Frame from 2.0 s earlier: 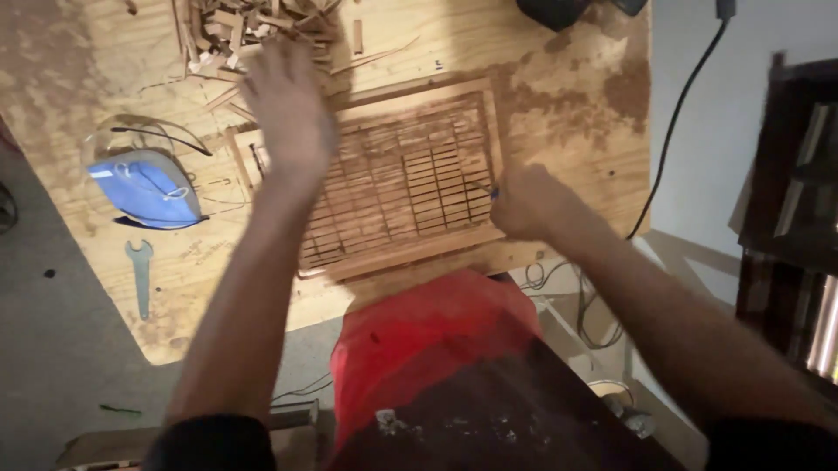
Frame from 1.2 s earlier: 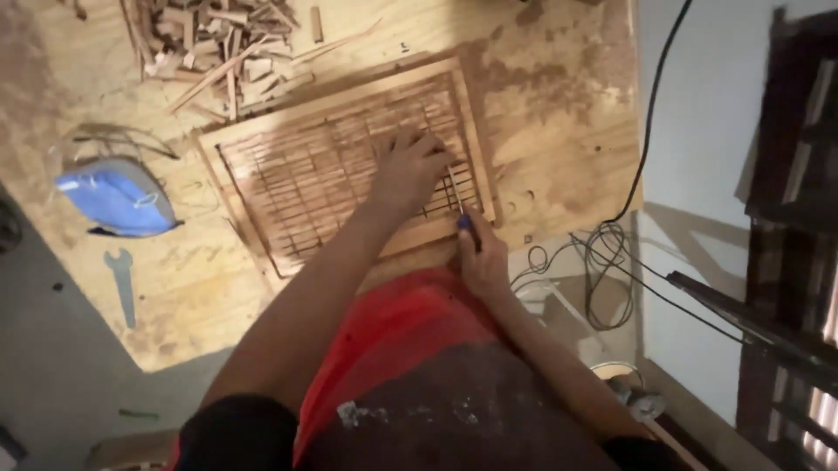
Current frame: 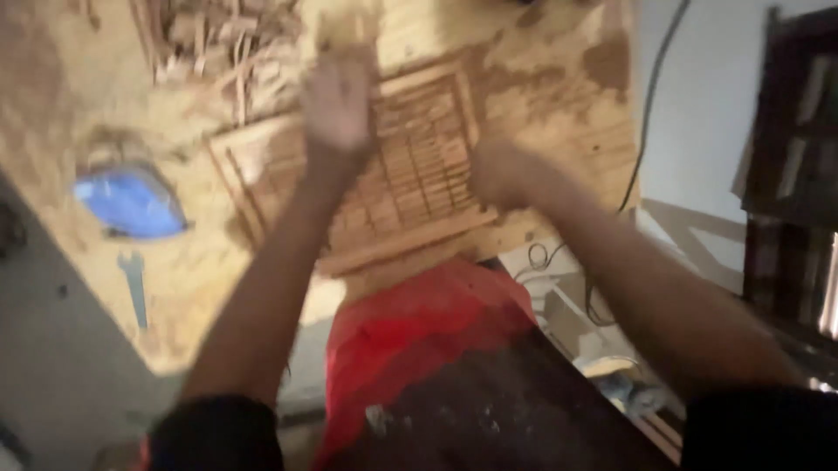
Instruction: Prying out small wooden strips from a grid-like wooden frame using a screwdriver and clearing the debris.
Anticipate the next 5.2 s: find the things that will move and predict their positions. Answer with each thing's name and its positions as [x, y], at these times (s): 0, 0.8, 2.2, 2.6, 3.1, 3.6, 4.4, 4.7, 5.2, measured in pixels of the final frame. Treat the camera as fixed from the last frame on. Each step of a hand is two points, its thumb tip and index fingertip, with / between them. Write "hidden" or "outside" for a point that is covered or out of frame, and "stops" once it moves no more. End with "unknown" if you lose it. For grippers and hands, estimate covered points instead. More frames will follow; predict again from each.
blue-handled screwdriver: hidden [487, 224] [472, 226] [488, 220] [473, 223] [486, 235] [476, 239] [480, 245] [471, 224]
left hand: [361, 94]/[356, 75] [466, 147]/[467, 143] [454, 194]/[453, 181] [448, 181]/[445, 175] [365, 171]/[374, 177] [318, 115]/[313, 80] [429, 185]/[426, 160] [433, 189]/[427, 162] [427, 191]/[427, 168]
right hand: [496, 199]/[509, 206] [487, 235]/[483, 209] [469, 248]/[477, 226] [482, 235]/[480, 214] [475, 247]/[477, 224] [489, 241]/[486, 221] [473, 262]/[479, 237] [478, 260]/[483, 237] [476, 266]/[473, 229]

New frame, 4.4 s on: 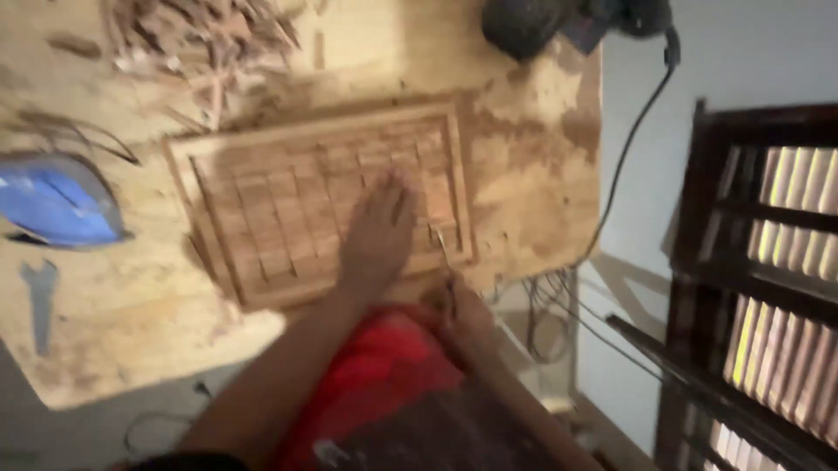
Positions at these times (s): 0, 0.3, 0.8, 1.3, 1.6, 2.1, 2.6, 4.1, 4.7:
blue-handled screwdriver: [448, 272] [450, 278] [445, 256] [474, 280] [470, 270] [463, 239] [459, 270] [444, 274] [478, 284]
left hand: [408, 215]/[408, 190] [411, 219]/[408, 191] [406, 221]/[408, 197] [434, 218]/[431, 214] [332, 137]/[334, 154] [404, 227]/[403, 195] [436, 251]/[428, 193] [441, 258]/[431, 213] [416, 236]/[414, 214]
right hand: [443, 296]/[451, 270] [448, 293]/[453, 270] [446, 300]/[446, 262] [468, 299]/[480, 271] [471, 286]/[474, 266] [462, 236]/[478, 258] [451, 269]/[459, 271] [442, 289]/[447, 267] [472, 300]/[484, 272]

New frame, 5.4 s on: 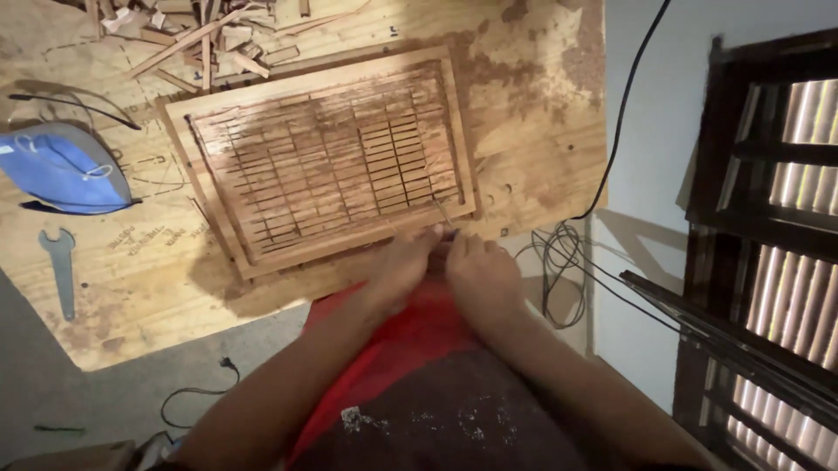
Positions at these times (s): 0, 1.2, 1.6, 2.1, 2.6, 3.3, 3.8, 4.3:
blue-handled screwdriver: [446, 230] [466, 197] [429, 197] [406, 212] [393, 202] [365, 262] [413, 305] [448, 241]
left hand: [447, 226]/[447, 236] [459, 232]/[446, 215] [418, 217]/[410, 222] [407, 228]/[394, 229] [395, 214]/[380, 202] [371, 285]/[353, 271] [421, 325]/[406, 322] [466, 259]/[445, 247]
right hand: [458, 255]/[461, 248] [473, 171]/[467, 158] [441, 208]/[442, 180] [450, 213]/[449, 176] [452, 218]/[455, 171] [515, 152]/[517, 147] [418, 40]/[410, 10] [489, 297]/[463, 248]

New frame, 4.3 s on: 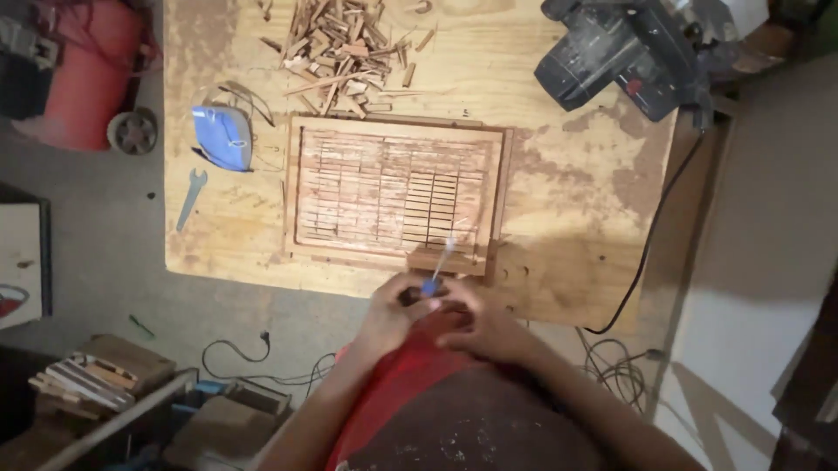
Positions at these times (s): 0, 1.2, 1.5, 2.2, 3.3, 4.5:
blue-handled screwdriver: [432, 283] [464, 215] [448, 207] [447, 176] [444, 176] [456, 176]
left hand: [441, 304]/[428, 287] [457, 224]/[468, 213] [437, 216]/[452, 209] [449, 186]/[434, 194] [439, 189]/[428, 196] [447, 188]/[436, 200]
right hand: [435, 338]/[438, 291] [457, 223]/[469, 219] [438, 226]/[448, 210] [472, 192]/[478, 168] [480, 191]/[491, 169] [488, 186]/[495, 165]

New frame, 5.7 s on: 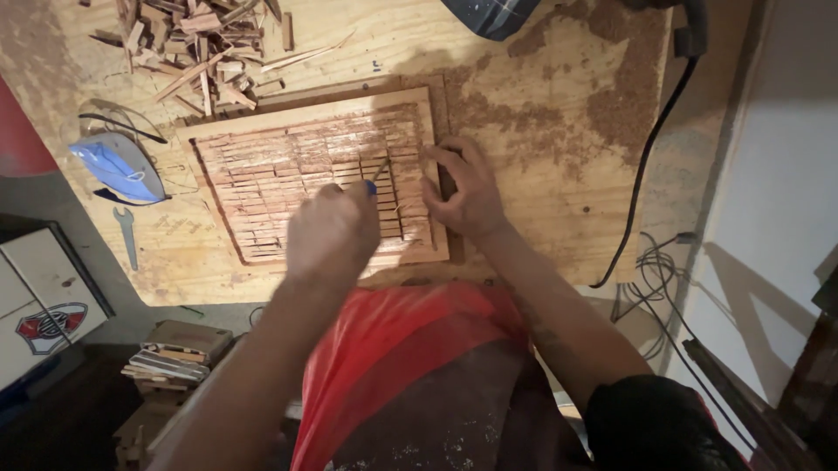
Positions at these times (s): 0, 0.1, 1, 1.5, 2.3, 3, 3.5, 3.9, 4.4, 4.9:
blue-handled screwdriver: [371, 187] [364, 179] [362, 193] [422, 208] [472, 174] [470, 168] [485, 176] [456, 147] [488, 215] [462, 228]
left hand: [370, 205]/[359, 213] [364, 199]/[355, 209] [348, 209]/[345, 190] [423, 258]/[435, 247] [432, 216]/[439, 192] [441, 219]/[439, 189] [426, 209]/[419, 189] [410, 160]/[369, 111] [386, 151]/[380, 151] [299, 145]/[301, 139]
right hand: [423, 175]/[423, 149] [423, 176]/[423, 149] [420, 172]/[425, 143] [419, 241]/[439, 202] [483, 192]/[484, 163] [471, 186]/[474, 165] [482, 184]/[482, 159] [448, 172]/[452, 146] [495, 226]/[490, 207] [464, 249]/[466, 214]

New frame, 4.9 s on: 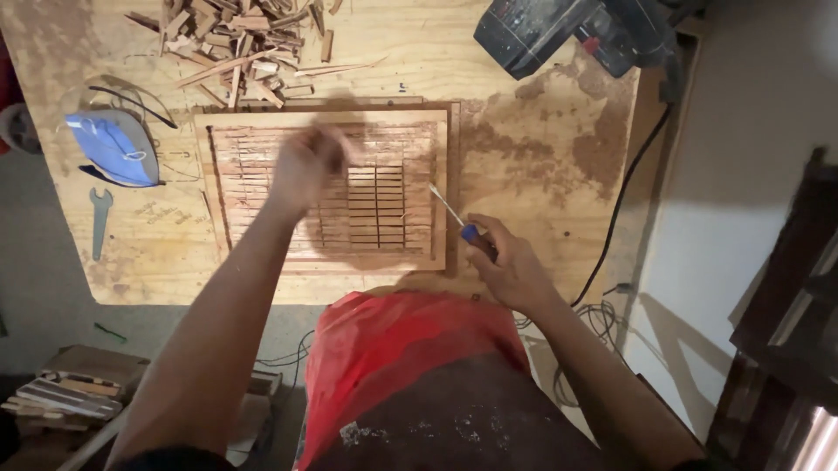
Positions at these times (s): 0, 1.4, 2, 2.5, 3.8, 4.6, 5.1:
blue-handled screwdriver: [466, 230] [403, 200] [386, 222] [376, 191] [390, 180] [400, 198] [390, 186]
left hand: [325, 139]/[326, 135] [355, 229]/[348, 196] [357, 231]/[350, 199] [356, 232]/[348, 198] [348, 227]/[345, 206] stops
right hand: [469, 247]/[469, 219] [389, 213]/[406, 205] [373, 238]/[387, 216] [374, 194]/[378, 188] [399, 194]/[412, 198] [395, 198]/[409, 196] [392, 197]/[408, 209]

